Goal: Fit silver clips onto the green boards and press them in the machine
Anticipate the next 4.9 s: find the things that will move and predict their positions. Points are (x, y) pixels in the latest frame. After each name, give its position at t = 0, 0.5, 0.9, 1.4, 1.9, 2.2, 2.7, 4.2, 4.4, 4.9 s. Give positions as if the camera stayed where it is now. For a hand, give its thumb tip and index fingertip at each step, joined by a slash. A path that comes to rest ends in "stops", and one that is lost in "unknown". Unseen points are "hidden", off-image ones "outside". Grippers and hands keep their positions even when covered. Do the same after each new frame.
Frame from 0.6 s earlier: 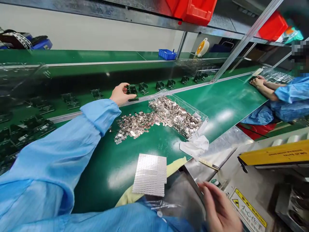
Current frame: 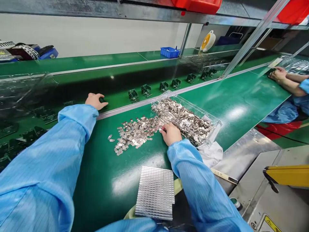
green plastic board: (101, 101) (108, 182) (111, 198) (148, 216) (148, 216) (149, 221) (156, 203) (168, 193) (168, 191) (171, 200)
small silver clip: (160, 130) (161, 148) (156, 212) hidden hidden hidden hidden hidden hidden hidden
left hand: (110, 104)/(105, 97) (117, 187)/(121, 166) (118, 205)/(117, 170) outside/(148, 199) (146, 221)/(149, 204) (149, 224)/(151, 206) (159, 211)/(159, 194) (168, 204)/(168, 187) (167, 205)/(167, 186) (168, 214)/(170, 195)
right hand: (161, 131)/(161, 132) (162, 148)/(163, 150) (162, 211)/(162, 210) (155, 217)/(165, 209) (154, 217)/(162, 210) (153, 226)/(164, 215) (183, 220)/(175, 215) (184, 224)/(181, 221) (185, 225)/(179, 218) (172, 213)/(170, 211)

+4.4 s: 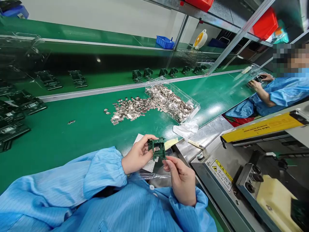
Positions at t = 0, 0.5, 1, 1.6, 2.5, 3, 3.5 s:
green plastic board: (300, 214) (300, 214) (300, 214) outside (201, 183) (204, 180) (122, 69)
green plastic board: (157, 148) (158, 154) (158, 155) outside (288, 208) hidden hidden
left hand: (157, 150)/(157, 141) (157, 155)/(159, 144) (157, 158)/(160, 147) outside (201, 190)/(211, 175) (207, 186)/(214, 170) (128, 74)/(120, 68)
right hand: (168, 161)/(164, 158) (160, 154)/(159, 154) (168, 160)/(172, 154) unknown

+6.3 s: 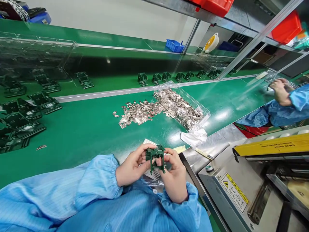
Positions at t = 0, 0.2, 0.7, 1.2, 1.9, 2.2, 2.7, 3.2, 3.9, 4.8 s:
green plastic board: (155, 159) (155, 159) (156, 159) (156, 161) (153, 163) (154, 166) (155, 160) (161, 148) (163, 152) (167, 162)
left hand: (154, 162)/(156, 150) (153, 160)/(155, 150) (152, 157)/(155, 149) (153, 158)/(156, 151) (155, 164)/(156, 153) (155, 169)/(157, 157) (158, 165)/(158, 154) (163, 153)/(165, 142) (163, 155)/(165, 144) (164, 167)/(168, 157)
right hand: (159, 160)/(157, 162) (158, 160)/(157, 163) (157, 162)/(156, 164) (159, 162)/(158, 165) (157, 164)/(160, 167) (156, 169)/(162, 172) (176, 173)/(174, 170) (162, 170)/(157, 179) (176, 172)/(173, 169) (168, 163)/(171, 165)

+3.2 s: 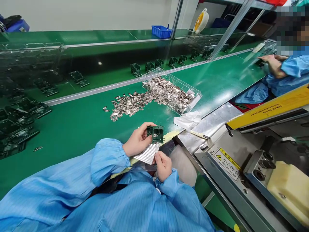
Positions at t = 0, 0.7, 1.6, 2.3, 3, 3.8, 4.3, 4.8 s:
green plastic board: outside outside outside outside (197, 160) (203, 163) (193, 127) (123, 69)
green plastic board: (155, 134) (157, 138) (163, 147) outside (306, 193) outside hidden hidden
left hand: (155, 137)/(156, 127) (153, 138)/(154, 128) (154, 149)/(158, 139) outside (208, 176)/(217, 157) (209, 174)/(220, 162) (180, 136)/(198, 118) (129, 69)/(118, 62)
right hand: (156, 153)/(153, 163) (169, 153)/(166, 151) (159, 144)/(163, 147) outside outside outside unknown

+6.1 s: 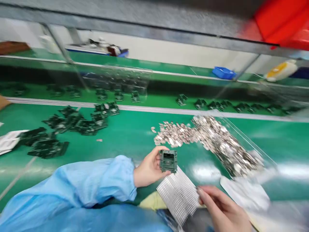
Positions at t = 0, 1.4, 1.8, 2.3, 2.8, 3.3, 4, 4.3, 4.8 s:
green plastic board: (168, 161) (174, 195) (175, 204) (179, 219) (181, 225) (190, 182) (189, 180) (192, 184) (197, 203)
left hand: (174, 175)/(169, 151) (176, 199)/(178, 185) (175, 205)/(180, 194) (183, 223)/(189, 214) outside/(193, 223) (195, 192)/(200, 180) (195, 189)/(198, 176) (195, 191)/(198, 177) (198, 208)/(204, 195)
right hand: (197, 193)/(196, 194) (180, 201)/(182, 201) (182, 209)/(186, 213) (191, 230)/outside outside (189, 212)/(179, 213) (182, 212)/(180, 220) (201, 230)/(195, 220) (203, 209)/(201, 209)

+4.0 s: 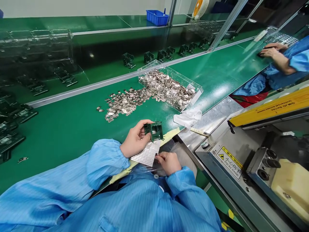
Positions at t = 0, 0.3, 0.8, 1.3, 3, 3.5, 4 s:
green plastic board: hidden hidden hidden outside (224, 185) (203, 170) (113, 58)
green plastic board: (154, 131) (157, 132) (163, 142) (164, 143) outside hidden hidden
left hand: (153, 135)/(153, 124) (152, 136)/(152, 125) (154, 146)/(156, 134) (154, 149)/(157, 139) (204, 181)/(215, 163) (200, 169)/(213, 153) (121, 65)/(112, 56)
right hand: (156, 155)/(155, 160) (166, 156)/(162, 153) (159, 143)/(159, 145) (161, 146)/(161, 147) outside unknown

